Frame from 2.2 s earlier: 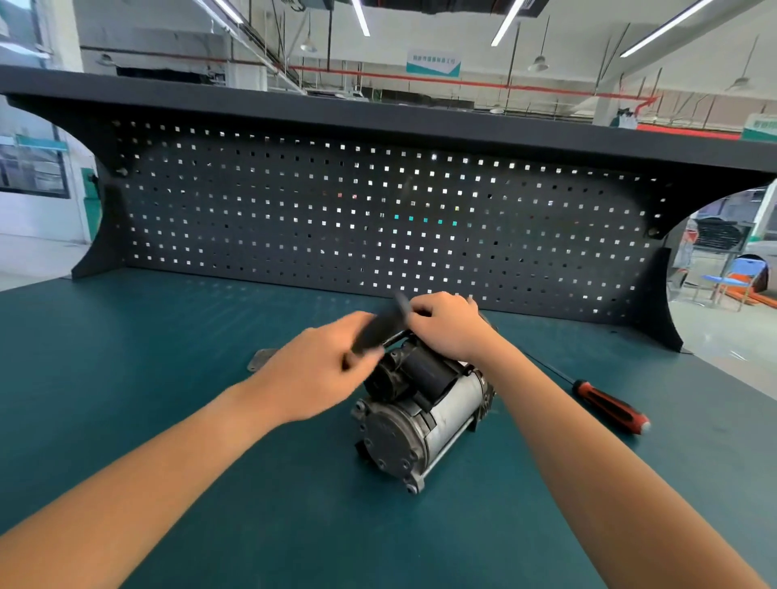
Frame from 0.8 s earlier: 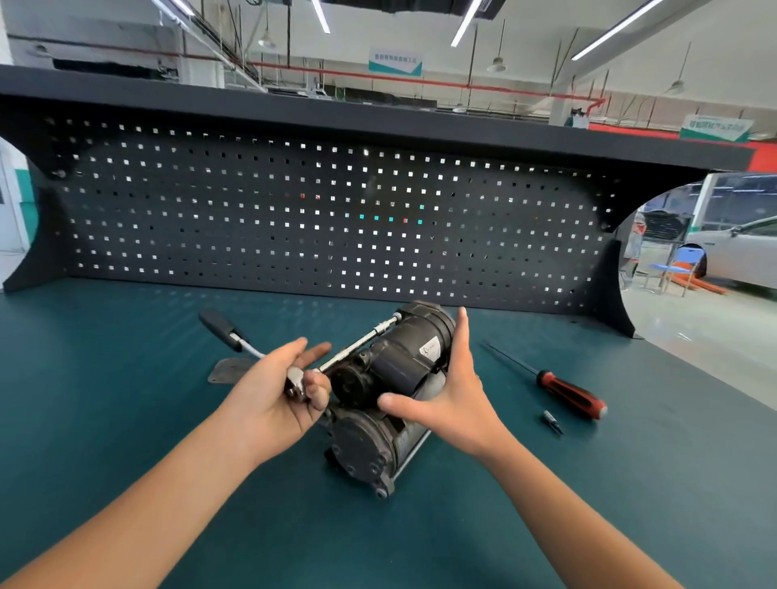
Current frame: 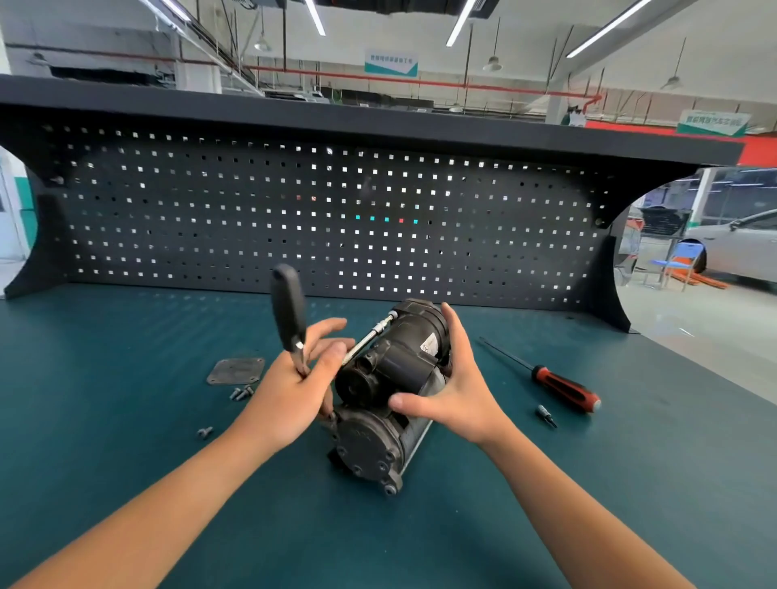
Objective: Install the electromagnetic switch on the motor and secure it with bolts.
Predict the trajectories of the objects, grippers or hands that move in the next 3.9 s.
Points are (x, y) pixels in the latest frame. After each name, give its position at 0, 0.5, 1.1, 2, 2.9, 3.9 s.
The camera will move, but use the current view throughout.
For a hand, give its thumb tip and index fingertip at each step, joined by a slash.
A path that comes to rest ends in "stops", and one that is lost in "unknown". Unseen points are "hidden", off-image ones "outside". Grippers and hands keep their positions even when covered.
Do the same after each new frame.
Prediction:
ratchet wrench with black handle and extension: (297, 350) (348, 383) (278, 334) (271, 332) (268, 345) (363, 413)
left hand: (339, 341)/(351, 319) (351, 369)/(370, 317) (338, 331)/(348, 320) (324, 332)/(329, 309) (318, 329)/(335, 330) (376, 377)/(368, 335)
right hand: (381, 403)/(436, 299) (376, 299)/(357, 317) (373, 311)/(371, 339) (368, 317)/(365, 339) (387, 389)/(419, 307) (401, 409)/(459, 304)

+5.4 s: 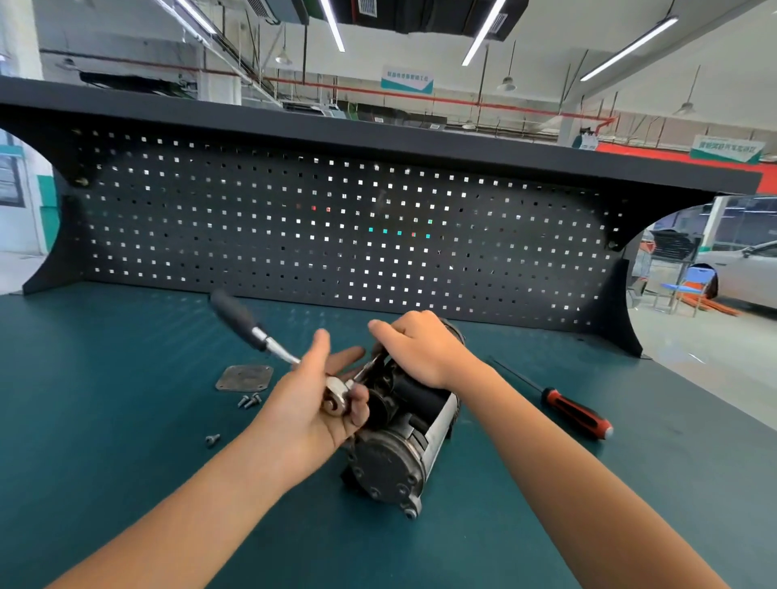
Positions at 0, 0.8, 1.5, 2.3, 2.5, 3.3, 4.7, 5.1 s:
ratchet wrench with black handle and extension: (285, 355) (367, 350) (375, 415) (395, 421) (380, 372) (439, 451) (447, 423) (336, 396)
black and silver motor assembly: (404, 415) (404, 420) (410, 405) (418, 402) (415, 414) (426, 412) (418, 433) (420, 418)
left hand: (327, 329)/(368, 350) (380, 356)/(394, 318) (385, 383)/(410, 334) (403, 404)/(402, 337) (394, 371)/(352, 385) (449, 456)/(436, 337) (448, 419)/(420, 355) (330, 370)/(355, 389)
right hand: (367, 321)/(409, 356) (370, 340)/(393, 365) (399, 407)/(455, 323) (408, 422)/(444, 346) (417, 414)/(446, 344) (433, 414)/(453, 338) (394, 334)/(395, 357) (423, 319)/(433, 348)

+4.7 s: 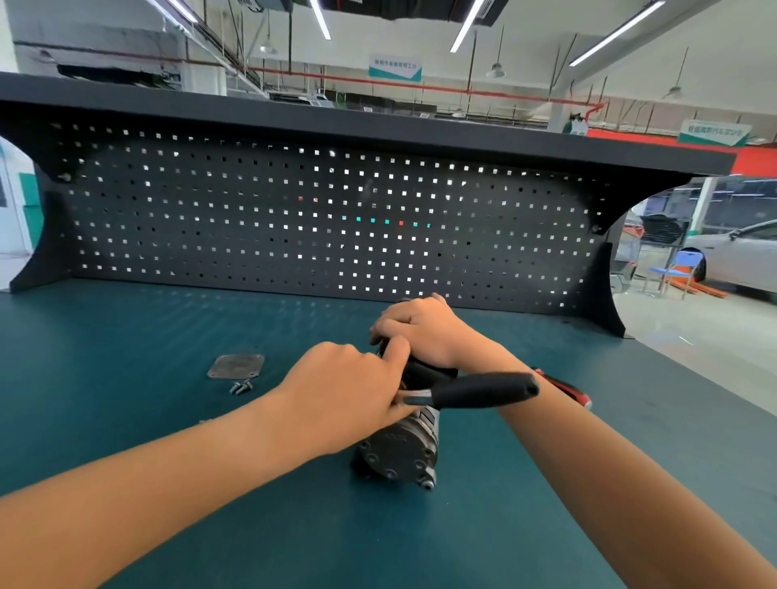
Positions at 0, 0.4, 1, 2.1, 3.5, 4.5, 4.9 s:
ratchet wrench with black handle and extension: (427, 397) (322, 376) (290, 422) (209, 387) (203, 298) (231, 331) (234, 336)
black and silver motor assembly: (403, 410) (405, 396) (407, 390) (365, 399) (359, 401) stops
left hand: (428, 393)/(402, 335) (316, 352)/(340, 369) (349, 379)/(361, 350) (277, 374)/(289, 357) (250, 308)/(259, 305) (255, 328)/(282, 338) (258, 333)/(285, 344)
right hand: (378, 317)/(380, 340) (405, 302)/(416, 329) (439, 308)/(429, 312) (392, 345)/(427, 323) (389, 301)/(388, 320) (394, 292)/(372, 309) (394, 290)/(368, 311)

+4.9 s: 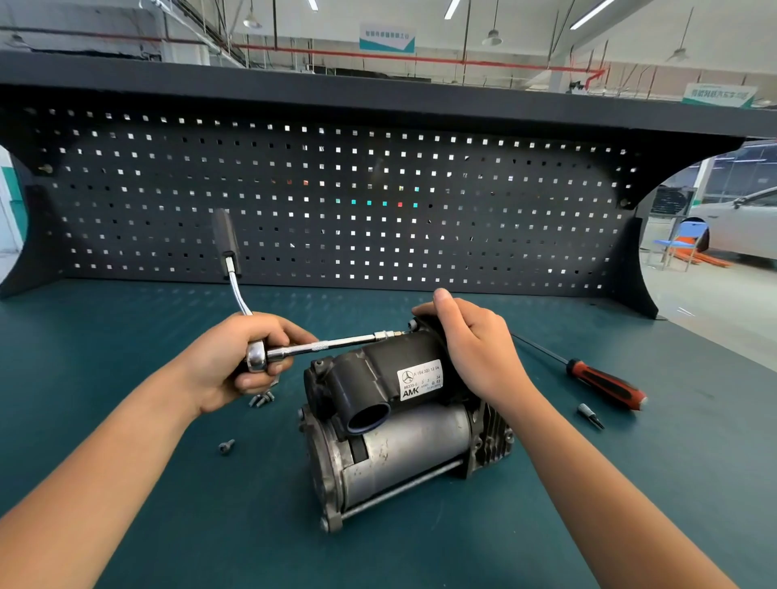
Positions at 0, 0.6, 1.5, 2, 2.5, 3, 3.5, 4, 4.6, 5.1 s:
ratchet wrench with black handle and extension: (256, 350) (256, 349) (248, 332) (264, 349) (255, 340) (247, 324) (264, 361) (245, 312) (257, 342) (253, 329)
left hand: (281, 343)/(316, 357) (287, 345)/(312, 349) (283, 309)/(301, 324) (280, 296)/(300, 348) (307, 322)/(296, 334) (287, 318)/(280, 325) (281, 322)/(286, 354) (274, 301)/(282, 317) (303, 346)/(308, 339) (294, 339)/(292, 306)
right hand: (438, 288)/(409, 313) (438, 288)/(409, 314) (356, 314)/(388, 353) (323, 313)/(379, 340) (319, 328)/(363, 356) (323, 321)/(373, 343) (324, 323)/(376, 342) (322, 320)/(372, 342) (322, 323)/(376, 338) (321, 325)/(371, 343)

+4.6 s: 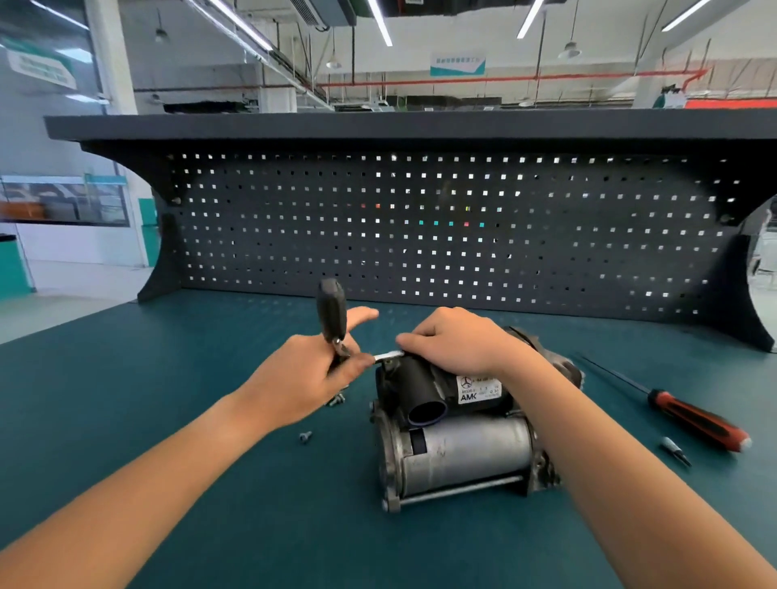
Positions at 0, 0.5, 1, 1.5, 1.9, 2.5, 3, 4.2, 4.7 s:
ratchet wrench with black handle and extension: (339, 345) (334, 334) (344, 360) (341, 354) (337, 335) (341, 358) (342, 339) (340, 313) (343, 340)
left hand: (376, 350)/(380, 345) (367, 345)/(366, 316) (366, 333)/(368, 359) (374, 358)/(389, 325) (364, 328)/(372, 331) (363, 331)/(368, 341) (358, 314)/(366, 336) (357, 308)/(364, 309) (361, 315)/(367, 337)
right hand: (392, 332)/(441, 349) (391, 334)/(435, 354) (393, 333)/(442, 349) (393, 331)/(437, 354) (394, 330)/(434, 353) (396, 331)/(436, 350) (386, 326)/(427, 362) (419, 332)/(424, 349) (411, 331)/(418, 347)

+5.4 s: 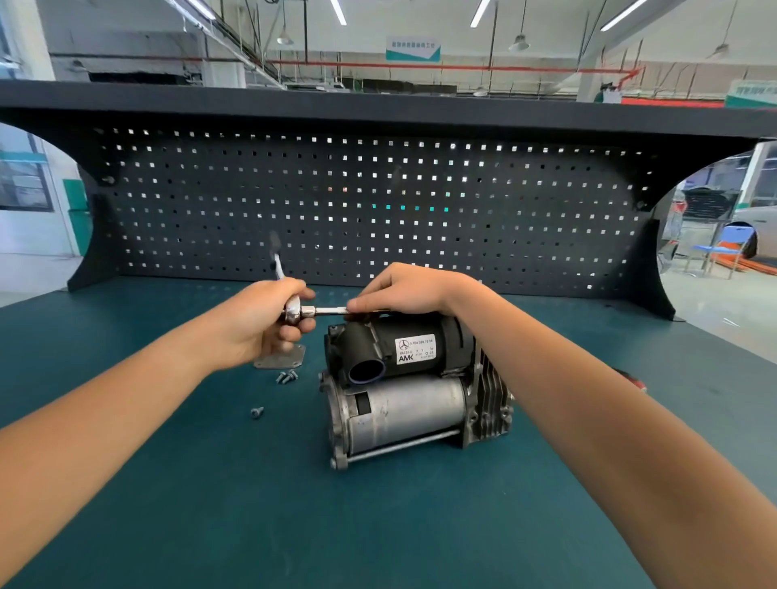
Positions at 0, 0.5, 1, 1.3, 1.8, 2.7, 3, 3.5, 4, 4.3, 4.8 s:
ratchet wrench with black handle and extension: (291, 307) (286, 286) (287, 287) (289, 296) (293, 320) (293, 328) (299, 328) (287, 303) (302, 326) (302, 326) (315, 306)
left hand: (306, 285)/(316, 299) (300, 281)/(309, 292) (305, 282)/(317, 283) (305, 300)/(311, 281) (305, 299)/(310, 306) (310, 319)/(302, 322) (307, 322)/(302, 327) (297, 311)/(295, 297) (306, 314)/(305, 314) (304, 322)/(296, 315) (294, 311)/(292, 307)
right hand: (341, 305)/(345, 319) (347, 309)/(346, 316) (348, 310)/(349, 321) (345, 312)/(347, 322) (345, 311)/(347, 319) (344, 292)/(381, 312) (443, 265)/(432, 306) (436, 282)/(457, 301) (447, 264)/(429, 301) (452, 256)/(426, 301) (486, 246)/(443, 282)

